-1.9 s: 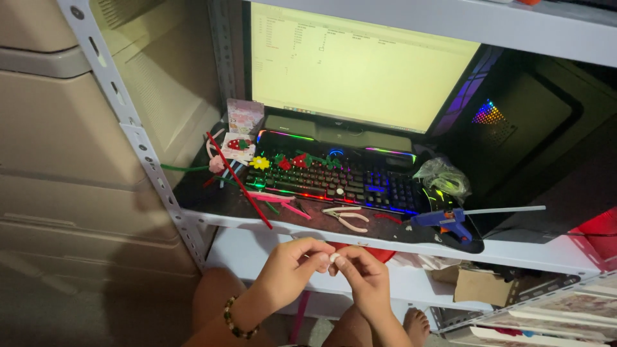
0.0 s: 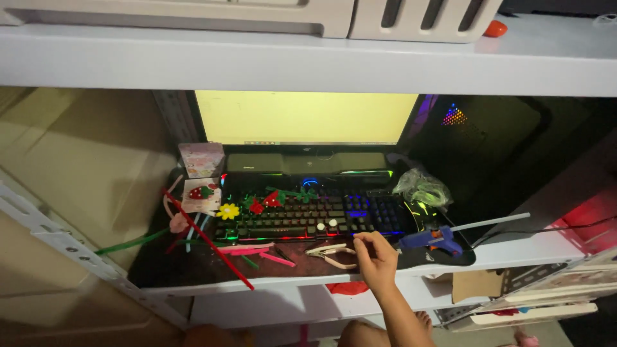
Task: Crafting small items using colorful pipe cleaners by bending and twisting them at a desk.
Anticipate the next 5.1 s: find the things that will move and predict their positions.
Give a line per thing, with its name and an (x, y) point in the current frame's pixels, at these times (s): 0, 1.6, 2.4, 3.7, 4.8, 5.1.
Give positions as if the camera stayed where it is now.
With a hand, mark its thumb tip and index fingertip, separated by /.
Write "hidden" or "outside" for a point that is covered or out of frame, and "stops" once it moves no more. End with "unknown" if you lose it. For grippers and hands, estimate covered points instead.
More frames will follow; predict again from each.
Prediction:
long red pipe cleaner: (208, 241) (208, 241) (189, 231) (148, 255) stops
short hot pink pipe cleaner: (243, 252) (243, 252) (243, 252) (241, 250) (267, 296) (277, 268)
right hand: (357, 242)/(355, 238) (354, 245)/(353, 240) (355, 245)/(354, 238) (356, 243)/(356, 237) (276, 300)/(276, 294) (290, 274)/(288, 274)

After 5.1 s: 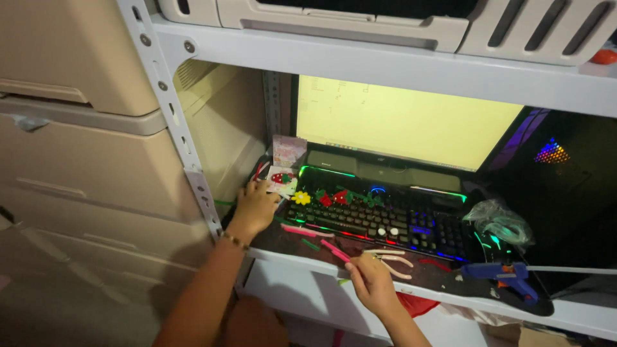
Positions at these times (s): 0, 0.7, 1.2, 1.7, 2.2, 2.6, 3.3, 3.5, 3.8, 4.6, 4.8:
short hot pink pipe cleaner: (340, 254) (341, 256) (345, 255) (347, 255) (347, 256) (340, 271) (350, 285) (353, 284) (356, 285) (352, 286) (350, 289)
light blue pipe cleaner: hidden hidden hidden hidden (276, 174) (348, 261) (348, 277) (350, 274) (349, 277) (347, 282) (347, 286)
left hand: (276, 206)/(275, 202) (261, 189)/(272, 186) (256, 198)/(255, 198) (259, 198)/(253, 201) (251, 179)/(252, 167) (317, 259)/(319, 254) (339, 286)/(343, 281) (340, 286)/(343, 281) (335, 284)/(339, 280) (339, 282)/(345, 275) (340, 286)/(346, 277)
right hand: (349, 266)/(347, 265) (350, 268)/(348, 268) (351, 266)/(348, 262) (351, 266)/(349, 258) (353, 267)/(349, 260) (347, 280)/(342, 270) (353, 290)/(355, 289) (354, 292)/(355, 289) (354, 296)/(357, 289) (353, 297)/(346, 295) (351, 299)/(340, 296)

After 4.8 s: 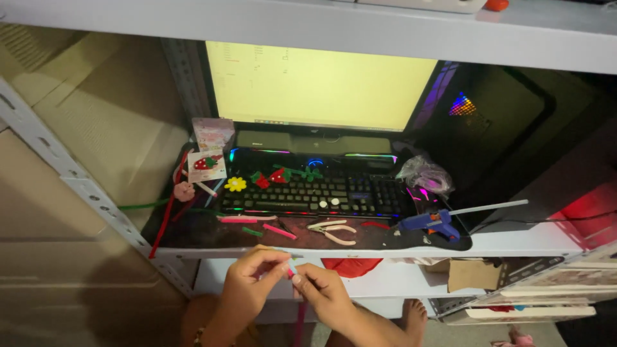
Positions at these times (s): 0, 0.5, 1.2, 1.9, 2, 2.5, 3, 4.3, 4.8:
short hot pink pipe cleaner: (291, 275) (280, 295) (278, 305) (287, 307) (290, 305) (301, 299) (304, 302) (293, 294) (296, 288)
light blue pipe cleaner: (293, 267) hidden hidden (291, 304) (295, 301) outside (322, 344) hidden (313, 324)
left hand: (284, 270)/(288, 260) (271, 277)/(272, 268) (272, 297)/(274, 279) (284, 302)/(289, 291) (288, 302)/(291, 294) (297, 297)/(304, 279) (297, 295)/(305, 284) (283, 275)/(284, 258) (290, 270)/(288, 253)
right hand: (297, 280)/(287, 279) (288, 295)/(280, 305) (283, 311)/(271, 316) (292, 311)/(282, 318) (298, 310)/(288, 318) (308, 308)/(296, 312) (310, 306)/(299, 310) (299, 286)/(288, 293) (299, 282)/(288, 284)

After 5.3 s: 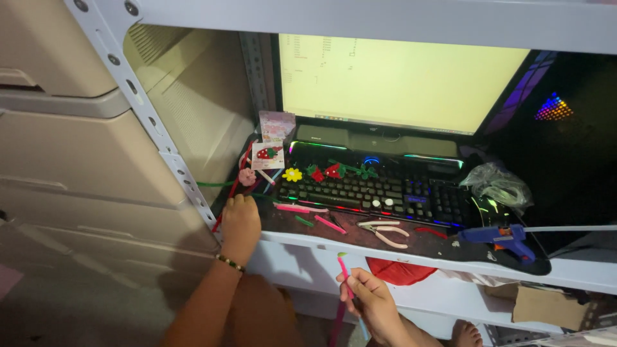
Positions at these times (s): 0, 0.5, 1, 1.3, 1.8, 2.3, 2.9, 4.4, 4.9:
short hot pink pipe cleaner: (346, 279) (348, 277) (346, 279) (347, 279) (349, 279) (355, 272) (354, 265) (319, 280) (349, 268)
light blue pipe cleaner: (361, 323) (361, 318) (359, 321) (360, 322) (361, 323) (354, 300) (352, 287) hidden (356, 285)
short dark green pipe cleaner: (264, 197) (264, 197) (264, 197) (277, 189) (277, 190) (332, 268) (350, 268) (314, 289) (345, 275)
left hand: (249, 208)/(250, 208) (251, 184)/(253, 182) (253, 187)/(252, 175) (276, 201)/(270, 202) (272, 200)/(266, 203) (324, 266)/(326, 265) (347, 275)/(345, 270) unknown
right hand: (351, 279)/(339, 280) (352, 276)/(340, 277) (351, 277)/(338, 277) (351, 277)/(339, 277) (353, 277)/(341, 278) (357, 274)/(346, 271) (356, 275)/(347, 273) (330, 283)/(325, 288) (355, 276)/(352, 281)

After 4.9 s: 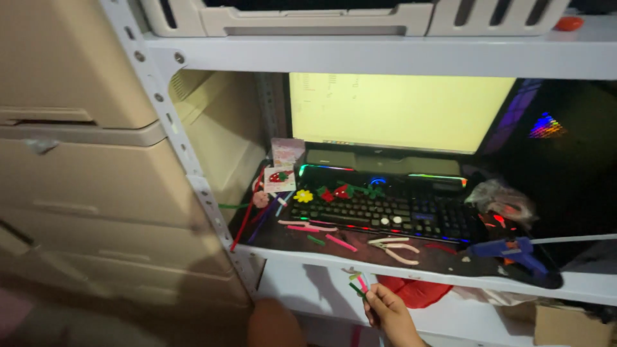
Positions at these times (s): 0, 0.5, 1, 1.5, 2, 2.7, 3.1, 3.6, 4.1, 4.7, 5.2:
short hot pink pipe cleaner: (363, 286) (356, 269) (287, 220) (312, 254) (292, 238) (268, 218) stops
light blue pipe cleaner: (371, 304) (369, 286) (311, 248) (326, 271) (306, 244) (281, 211) stops
short dark green pipe cleaner: (360, 292) (354, 274) (288, 229) (323, 268) (262, 271) (345, 294) (358, 296) (366, 308) (368, 307) (353, 281) (350, 276)
long yellow pipe cleaner: hidden hidden (111, 286) (305, 281) (257, 285) (340, 282) (352, 302) (368, 325) (377, 333) (384, 332) (372, 319)
right hand: (370, 295)/(367, 301) (366, 276)/(361, 283) (303, 225)/(300, 230) (323, 260)/(315, 261) (269, 206)/(270, 198) (351, 268)/(342, 266) (371, 265)/(361, 261) (358, 282)/(357, 257) (356, 287)/(350, 259) (361, 289)/(347, 283) (364, 288)/(346, 288)

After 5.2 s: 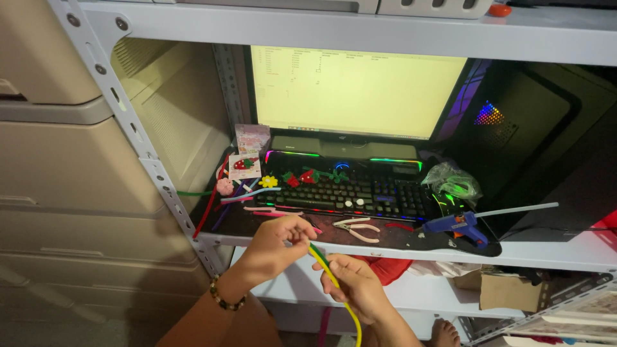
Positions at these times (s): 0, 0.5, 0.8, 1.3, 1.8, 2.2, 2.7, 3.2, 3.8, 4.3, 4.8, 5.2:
short dark green pipe cleaner: (319, 254) (317, 250) (319, 253) (325, 258) (324, 260) (323, 260) (317, 264) (315, 264) (313, 261) (318, 258) (300, 258) (297, 255)
long yellow pipe cleaner: (340, 292) (339, 280) (342, 286) (342, 290) (336, 289) (334, 285) (335, 288) (331, 292) (336, 288) (328, 282) (328, 272) (327, 271)
left hand: (304, 247)/(312, 240) (298, 239)/(307, 235) (303, 248)/(309, 238) (315, 255)/(314, 242) (315, 255)/(317, 241) (308, 255)/(311, 244) (301, 262)/(303, 254) (306, 259)/(299, 252) (293, 251)/(279, 251) (308, 270)/(306, 244) (317, 271)/(321, 267) (314, 266)/(318, 264)
right hand: (333, 265)/(316, 266) (333, 266)/(322, 262) (334, 270)/(322, 272) (337, 275)/(324, 272) (337, 282)/(324, 277) (338, 281)/(326, 275) (329, 279)/(318, 267) (320, 275)/(314, 282) (335, 275)/(320, 281) (331, 277)/(323, 285) (341, 268)/(333, 273) (354, 237)/(358, 233)

